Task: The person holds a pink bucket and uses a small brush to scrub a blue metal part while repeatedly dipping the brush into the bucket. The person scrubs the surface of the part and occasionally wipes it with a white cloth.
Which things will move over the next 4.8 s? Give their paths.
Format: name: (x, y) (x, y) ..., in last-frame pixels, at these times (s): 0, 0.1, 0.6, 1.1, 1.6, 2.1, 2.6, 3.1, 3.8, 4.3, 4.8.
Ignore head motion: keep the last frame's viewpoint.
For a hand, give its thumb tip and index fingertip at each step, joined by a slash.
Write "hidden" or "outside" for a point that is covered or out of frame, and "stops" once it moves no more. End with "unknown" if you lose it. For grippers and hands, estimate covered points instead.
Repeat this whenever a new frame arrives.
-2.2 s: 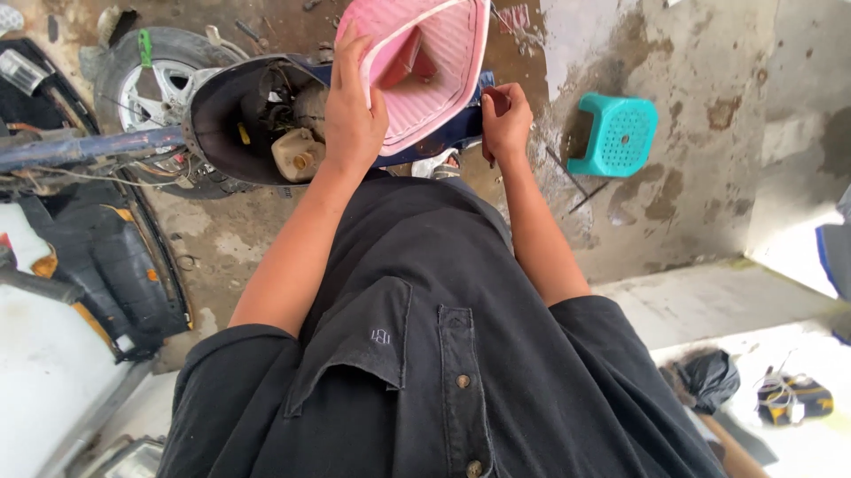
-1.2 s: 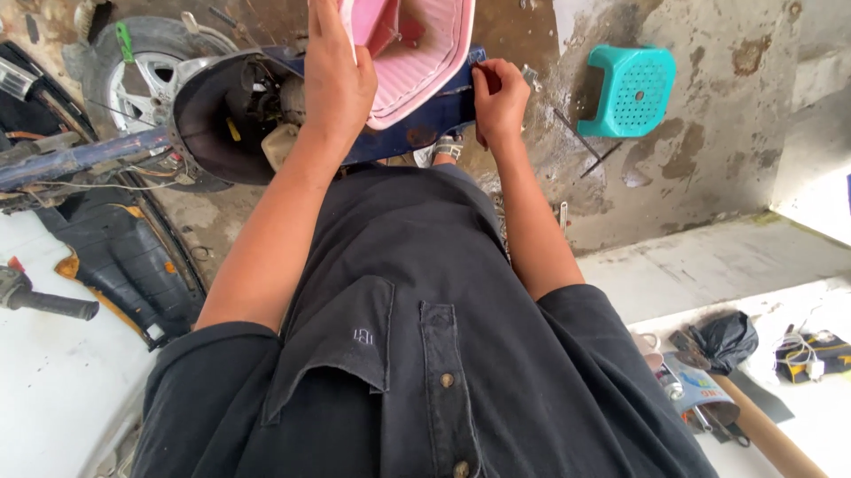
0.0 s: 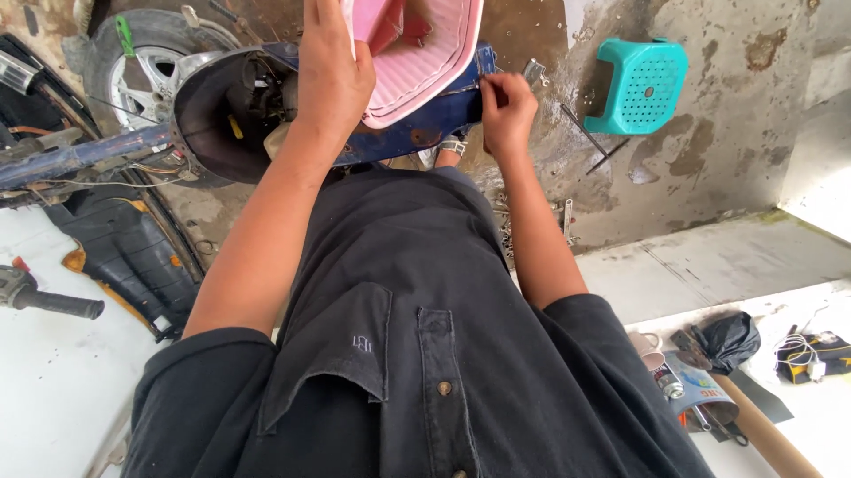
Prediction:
pink plastic bucket: (410, 46) (408, 47) (408, 49) (426, 49) (454, 46) (404, 42) (406, 44) (406, 48) (407, 53) (409, 60) (408, 60)
reddish-brown sandpaper scrubbing piece: (500, 96) (498, 69) (499, 112) (497, 120) (497, 102) (496, 64) hidden hidden (540, 46) (556, 46) hidden
left hand: (343, 36)/outside (342, 38)/outside (343, 38)/outside (370, 57)/outside (403, 50)/(431, 12) (351, 50)/outside (347, 56)/outside (344, 57)/outside (349, 65)/(349, 1) (350, 65)/(325, 0) (348, 65)/outside
right hand: (485, 80)/(484, 81) (483, 55)/(482, 55) (488, 94)/(485, 92) (486, 102)/(484, 98) (490, 88)/(485, 78) (490, 54)/(482, 51) (489, 98)/(485, 95) (487, 67)/(482, 63) (506, 79)/(480, 90) (519, 80)/(497, 78) (503, 93)/(489, 78)

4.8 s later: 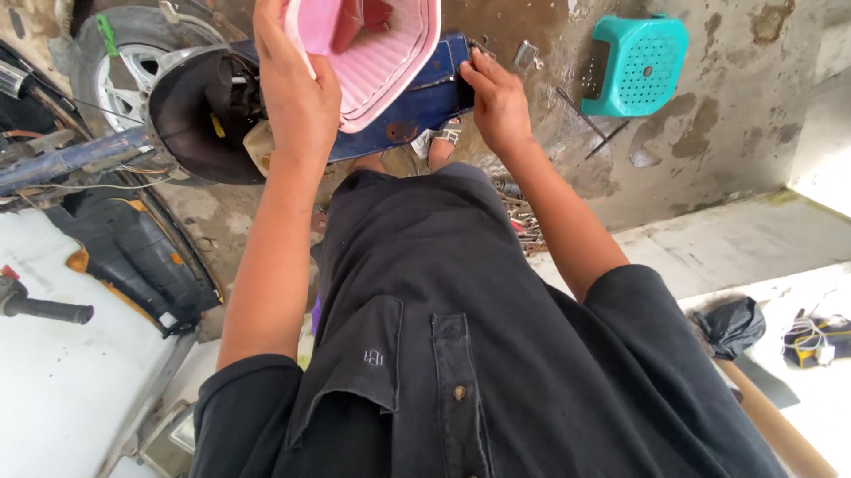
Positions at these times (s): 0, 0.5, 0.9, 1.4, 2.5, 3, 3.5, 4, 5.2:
pink plastic bucket: (362, 50) (367, 50) (369, 41) (381, 39) (434, 37) (455, 40) (445, 56) (436, 56) (444, 56)
left hand: (300, 58)/outside (302, 58)/outside (307, 61)/outside (313, 88)/(289, 30) (361, 36)/outside (380, 39)/outside (379, 49)/(413, 12) (372, 53)/(401, 17) (376, 60)/(405, 28)
right hand: (478, 80)/(462, 64) (468, 57)/(455, 34) (489, 106)/(473, 79) (525, 97)/(524, 101) (441, 119)/(468, 101) (434, 111)/(470, 97) (441, 111)/(475, 100) (450, 114)/(480, 102) (459, 105)/(467, 104)

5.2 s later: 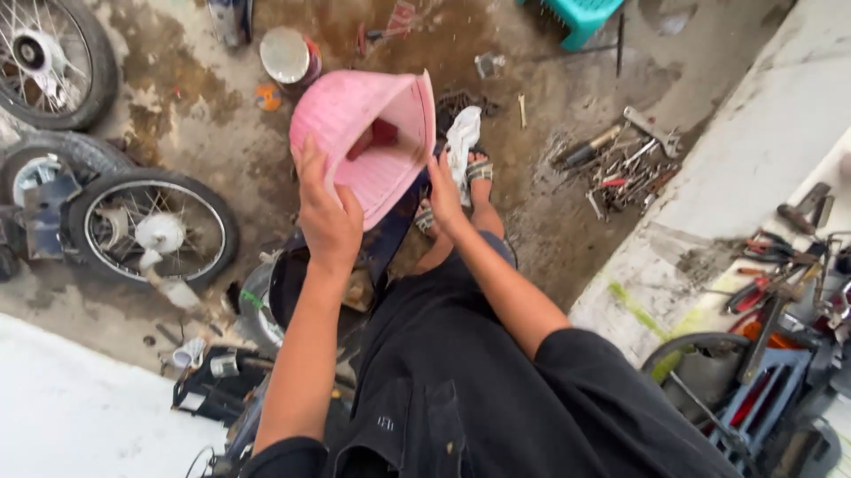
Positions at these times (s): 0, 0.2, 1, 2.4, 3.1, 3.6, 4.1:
pink plastic bucket: (364, 139) (348, 142) (275, 197) (280, 238) (271, 254) (277, 251) (291, 237)
reddish-brown sandpaper scrubbing piece: hidden hidden (418, 159) (417, 150) (400, 162) (384, 185) (395, 182)
left hand: (331, 183)/(324, 150) (311, 182)/(302, 152) (261, 248)/(234, 225) (273, 283)/(258, 269) (257, 293)/(239, 281) (264, 288)/(251, 277) (276, 267)/(269, 258)
right hand: (431, 152)/(444, 143) (400, 194)/(430, 152) (403, 189)/(393, 181) (396, 182)/(391, 180) (384, 186)/(386, 188) (372, 219)/(365, 225) (382, 214)/(370, 220)

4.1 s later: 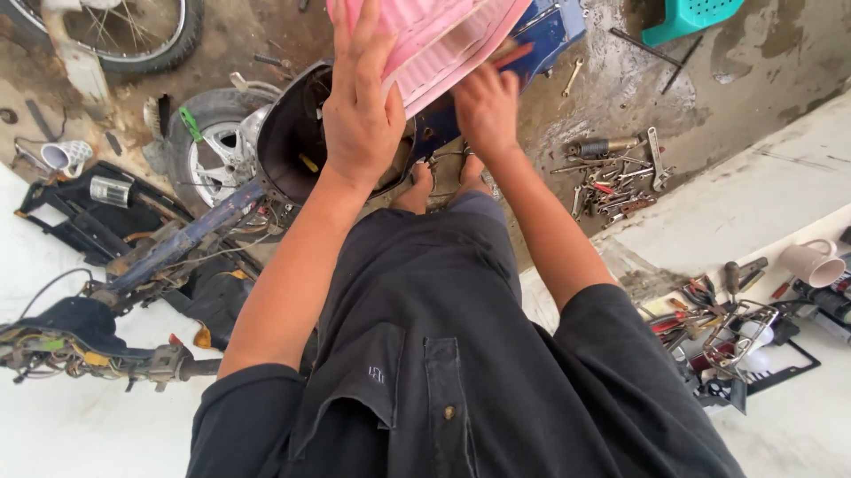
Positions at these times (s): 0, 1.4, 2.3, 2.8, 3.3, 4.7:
pink plastic bucket: (425, 35) (398, 42) (419, 48) (293, 85) (295, 96) (289, 173)
reddish-brown sandpaper scrubbing piece: (509, 57) (530, 44) (507, 59) hidden hidden hidden
left hand: (369, 67)/(393, 43) (336, 78)/(358, 54) (352, 95)/(363, 59) (254, 147)/(191, 113) (262, 160)/(207, 131) (246, 207)/(207, 210)
right hand: (469, 89)/(453, 87) (500, 73)/(473, 64) (467, 89)/(447, 74) (413, 118)/(418, 126) (437, 130)/(436, 127) (428, 119)/(415, 98)

